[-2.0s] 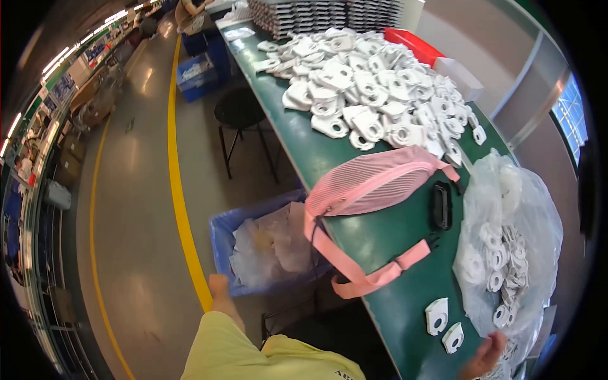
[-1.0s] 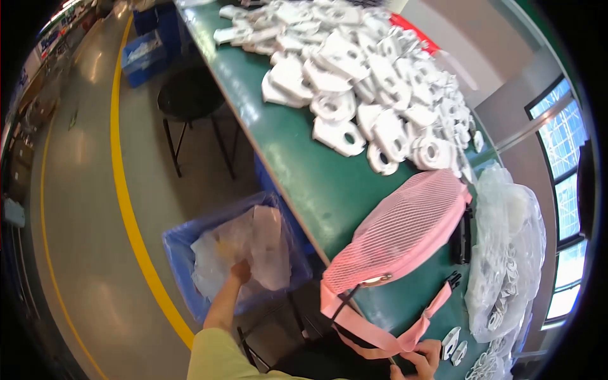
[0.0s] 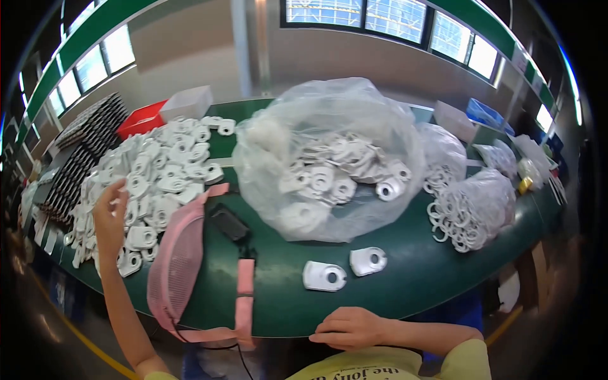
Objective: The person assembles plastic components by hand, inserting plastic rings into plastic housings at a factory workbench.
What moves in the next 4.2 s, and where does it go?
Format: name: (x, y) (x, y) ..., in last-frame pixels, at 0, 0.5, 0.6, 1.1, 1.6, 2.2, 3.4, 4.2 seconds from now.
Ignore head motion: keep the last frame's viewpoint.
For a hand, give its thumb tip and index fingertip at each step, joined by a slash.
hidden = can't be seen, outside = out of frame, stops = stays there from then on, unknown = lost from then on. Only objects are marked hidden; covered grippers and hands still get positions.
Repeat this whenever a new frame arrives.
white plastic housing: (368, 260) (368, 260) (368, 260) (370, 259) (385, 252) (382, 254) (379, 247) (388, 250)
left hand: (133, 197)/(132, 185) (322, 296)/(323, 257) (327, 294)/(322, 255) (367, 271)/(368, 247) (368, 231)/(388, 239) (384, 248)/(385, 243) (381, 258)/(380, 236) (392, 251)/(390, 238)
right hand: (330, 340)/(315, 336) (404, 249)/(400, 242) (406, 229)/(403, 221) (438, 200)/(437, 197) (425, 204)/(427, 195) (409, 224)/(406, 216) (400, 250)/(393, 245) (400, 242)/(396, 232)

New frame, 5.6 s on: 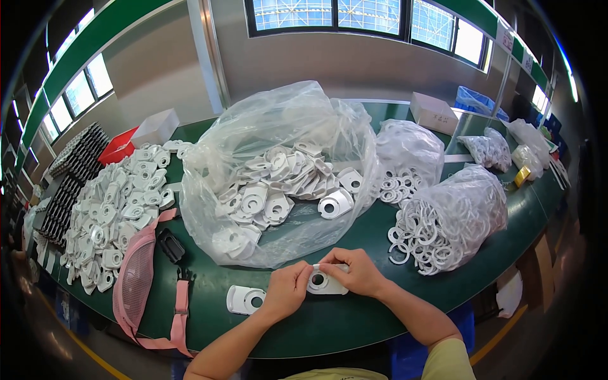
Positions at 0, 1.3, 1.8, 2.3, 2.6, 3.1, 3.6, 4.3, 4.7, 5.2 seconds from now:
white plastic housing: (327, 280) (319, 261) (326, 265) (323, 263) (332, 260) (243, 223) hidden hidden hidden hidden
white plastic housing: (246, 300) (246, 300) (246, 300) (246, 300) (246, 300) (246, 300) (246, 300) (306, 277) (316, 271) (306, 275)
small white plastic ring: (318, 279) (320, 251) (329, 257) (325, 255) (333, 252) hidden hidden hidden hidden hidden
left hand: (311, 268)/(308, 274) (321, 278)/(312, 252) (324, 283)/(311, 249) (322, 279)/(309, 246) (328, 275)/(313, 242) (239, 233)/(241, 236) (154, 221)/(154, 206) (303, 261)/(319, 264) (298, 253)/(324, 261) (303, 265)/(315, 263)
right hand: (325, 268)/(323, 265) (325, 257)/(330, 251) (323, 261)/(337, 260) (330, 250)/(337, 254) (334, 258)/(345, 257) (344, 241)/(343, 247) (345, 241)/(346, 238) (385, 212)/(385, 204) (330, 266)/(324, 258) (394, 222)/(392, 216)

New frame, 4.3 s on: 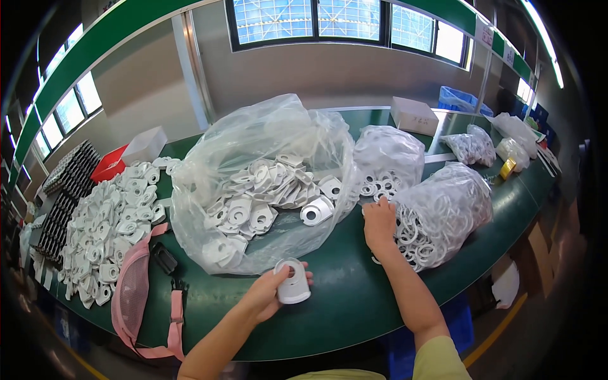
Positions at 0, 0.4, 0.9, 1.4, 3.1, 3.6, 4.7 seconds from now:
white plastic housing: (293, 281) (301, 275) (293, 280) (300, 276) (306, 297) (309, 281) (303, 274)
small white plastic ring: hidden (299, 260) (293, 269) (300, 268) (313, 289) (310, 275) (309, 265)
white plastic split ring: hidden hidden hidden (368, 211) (313, 286) hidden hidden
left hand: (289, 267)/(305, 269) (283, 259)/(309, 265) (289, 271)/(301, 268) (305, 284)/(306, 266) (303, 281)/(302, 282) (302, 272)/(309, 272) (309, 284)/(298, 260)
right hand: (368, 216)/(367, 209) (314, 270)/(307, 263) (375, 224)/(373, 219) (376, 214)/(375, 208) (313, 277)/(314, 276) (313, 261)/(306, 261) (306, 267)/(317, 263)

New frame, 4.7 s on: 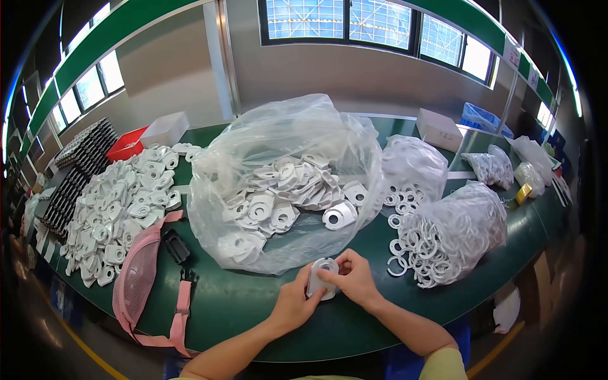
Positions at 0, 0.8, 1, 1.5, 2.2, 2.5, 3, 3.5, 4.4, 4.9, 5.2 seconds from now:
white plastic housing: (323, 279) (319, 282) (319, 281) (327, 280) (318, 292) (319, 301) stops
white plastic housing: (260, 206) (260, 206) (260, 206) (260, 206) (260, 206) (262, 204) (262, 234) (315, 275) (329, 286) (325, 284) (324, 286)
small white plastic ring: (326, 270) (321, 274) (320, 274) (324, 271) (335, 268) (337, 258) (341, 251) (318, 267) (331, 276) (327, 273) (329, 279)
white plastic split ring: hidden hidden hidden (326, 269) (342, 279) (352, 267) (352, 267) (341, 279) (333, 273) (329, 271) (331, 278)
left hand: (324, 289)/(315, 263) (321, 289)/(317, 269) (319, 283)/(319, 265) (305, 268)/(324, 271) (311, 278)/(306, 280) (281, 224)/(268, 222) (248, 221)/(256, 222) (318, 273)/(312, 260) (326, 294)/(334, 272) (325, 285)/(331, 269) (328, 290)/(332, 275)
right hand: (323, 271)/(334, 268) (330, 263)/(328, 267) (328, 266)/(324, 268) (339, 259)/(334, 256) (337, 270)/(337, 263) (343, 258)/(349, 256) (349, 252)/(349, 249) (333, 268)/(334, 259) (332, 269)/(327, 259) (331, 266)/(331, 257) (334, 269)/(331, 264)

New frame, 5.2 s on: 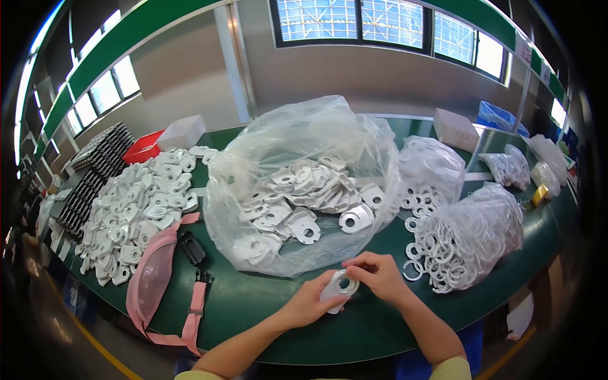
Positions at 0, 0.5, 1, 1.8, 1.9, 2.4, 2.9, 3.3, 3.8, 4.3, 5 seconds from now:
white plastic housing: (338, 289) (342, 287) (339, 276) (337, 287) (338, 273) (338, 272) (343, 277) stops
small white plastic ring: (344, 282) (340, 273) (336, 264) (336, 264) (336, 265) (336, 265) (343, 269) stops
left hand: (342, 293)/(347, 278) (337, 283)/(337, 287) (327, 271)/(334, 272) (330, 274)/(326, 271) (337, 279)/(330, 267) (338, 285)/(332, 258) (340, 291)/(333, 258) (340, 289)/(334, 258) (339, 288)/(329, 255) (342, 291)/(335, 262) (340, 291)/(331, 260)

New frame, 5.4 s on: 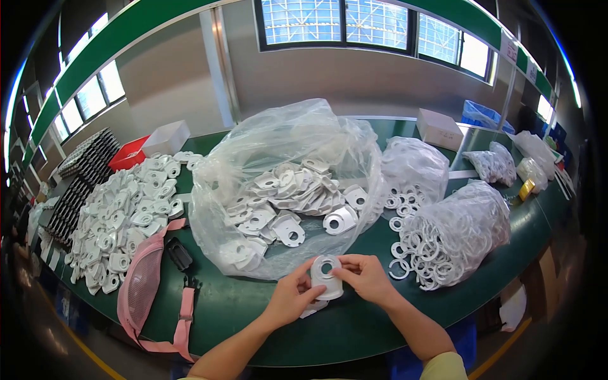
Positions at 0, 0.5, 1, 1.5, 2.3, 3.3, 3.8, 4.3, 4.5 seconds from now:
white plastic housing: hidden hidden hidden (280, 234) (310, 277) (324, 282) (327, 287) (324, 288) (327, 293)
small white plastic ring: hidden hidden (390, 230) (346, 245) (312, 267) (324, 273) (327, 276) (326, 279) (332, 286)
white plastic split ring: hidden hidden hidden hidden (368, 277) (373, 243) (329, 273) (329, 276) (334, 283)
left hand: (326, 289)/(320, 261) (163, 178)/(152, 179) (252, 200)/(247, 202) (271, 243)/(280, 229) (309, 272)/(317, 270) (326, 294)/(327, 271) (330, 295)/(331, 272) (326, 289)/(330, 273) (330, 295)/(332, 278)
right hand: (335, 272)/(333, 263) (362, 245)/(359, 241) (389, 239)/(393, 224) (355, 258)/(354, 250) (374, 287)/(378, 280) (378, 238)/(370, 235) (337, 270)/(336, 265) (336, 273)/(335, 266) (335, 275)/(332, 268)

